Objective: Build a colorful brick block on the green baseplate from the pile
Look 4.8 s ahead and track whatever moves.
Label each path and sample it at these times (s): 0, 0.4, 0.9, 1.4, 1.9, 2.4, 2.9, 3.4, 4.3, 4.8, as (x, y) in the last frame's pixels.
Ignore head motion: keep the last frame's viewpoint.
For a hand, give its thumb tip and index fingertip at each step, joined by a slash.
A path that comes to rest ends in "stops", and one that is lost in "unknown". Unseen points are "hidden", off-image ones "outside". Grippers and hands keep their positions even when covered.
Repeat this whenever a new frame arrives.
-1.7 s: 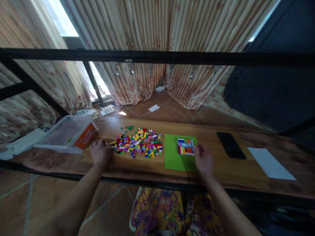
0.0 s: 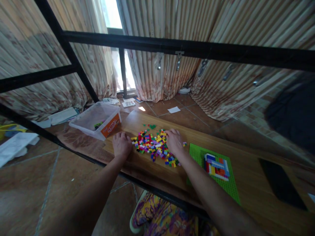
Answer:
yellow brick: hidden (168, 135) (184, 166) (236, 183) (227, 175) (225, 174) (230, 176) (226, 177) stops
right hand: (168, 136)/(163, 134) (167, 135)/(164, 135) (187, 166)/(182, 164) (237, 183)/(233, 179) (230, 173)/(227, 173) (229, 171)/(227, 173) (238, 171)/(233, 174) (230, 152)/(225, 151) (222, 153)/(221, 155) (179, 144)/(172, 139)

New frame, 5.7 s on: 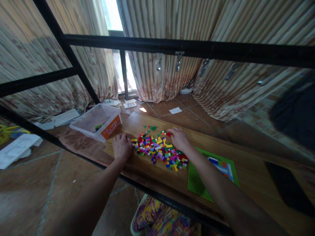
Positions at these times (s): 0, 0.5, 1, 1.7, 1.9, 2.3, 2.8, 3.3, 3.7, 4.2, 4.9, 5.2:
green brick: (153, 128) (153, 128) (159, 127) (231, 190) (239, 186) (212, 174) (192, 173) (212, 180) (233, 189) (223, 173) (220, 173) (220, 175)
right hand: (172, 135)/(167, 132) (159, 129)/(156, 127) (158, 130)/(156, 126) (226, 194)/(226, 182) (235, 189)/(236, 177) (235, 182)/(228, 177) (195, 179)/(190, 171) (214, 183)/(209, 173) (229, 192)/(228, 181) (224, 178)/(223, 166) (224, 180)/(220, 168) (228, 180)/(228, 167)

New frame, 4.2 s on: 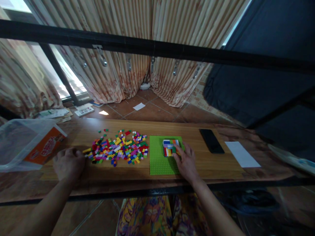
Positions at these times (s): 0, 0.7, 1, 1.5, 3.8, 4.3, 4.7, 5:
right hand: (175, 154)/(173, 145) (176, 155)/(172, 147) (177, 154)/(176, 145) (175, 147)/(178, 143) unknown

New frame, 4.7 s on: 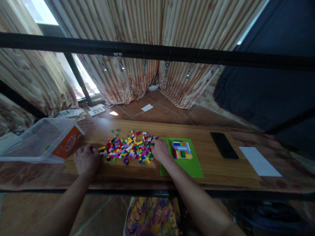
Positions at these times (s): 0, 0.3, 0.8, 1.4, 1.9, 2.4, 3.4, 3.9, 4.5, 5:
dark green brick: hidden (153, 141) (180, 150) (178, 154) (180, 153) (180, 152) (179, 152) (178, 154) (178, 158) (179, 158)
right hand: (152, 146)/(151, 144) (150, 145)/(151, 144) (181, 156)/(180, 154) (181, 157)/(178, 154) (182, 156)/(179, 154) (181, 155)/(179, 154) (178, 154)/(176, 153) (178, 155)/(176, 154) (181, 160)/(175, 157) (163, 158)/(158, 156)

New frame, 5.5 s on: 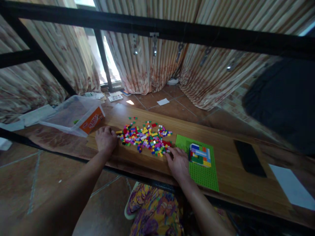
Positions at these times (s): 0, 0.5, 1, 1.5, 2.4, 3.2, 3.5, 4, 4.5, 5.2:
small pale yellow brick: hidden hidden hidden (171, 149) (194, 153) (194, 154) (194, 153) (195, 153) hidden hidden
right hand: (168, 153)/(167, 150) (161, 139)/(158, 137) (155, 134)/(153, 135) (175, 150)/(171, 151) (196, 153)/(194, 155) (197, 153)/(198, 154) (197, 153)/(199, 155) (197, 152)/(199, 155) (185, 156)/(184, 159) (147, 132)/(144, 132)

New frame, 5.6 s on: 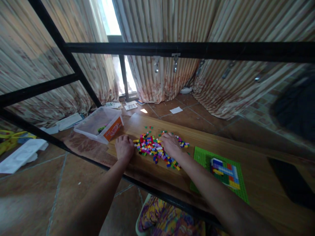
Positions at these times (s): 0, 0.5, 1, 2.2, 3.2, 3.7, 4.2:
yellow brick: (159, 141) (176, 167) (218, 170) (216, 168) stops
right hand: (161, 142)/(159, 143) (180, 169)/(178, 169) (228, 173)/(222, 172) (233, 168)/(233, 164) (217, 166)/(231, 161) unknown

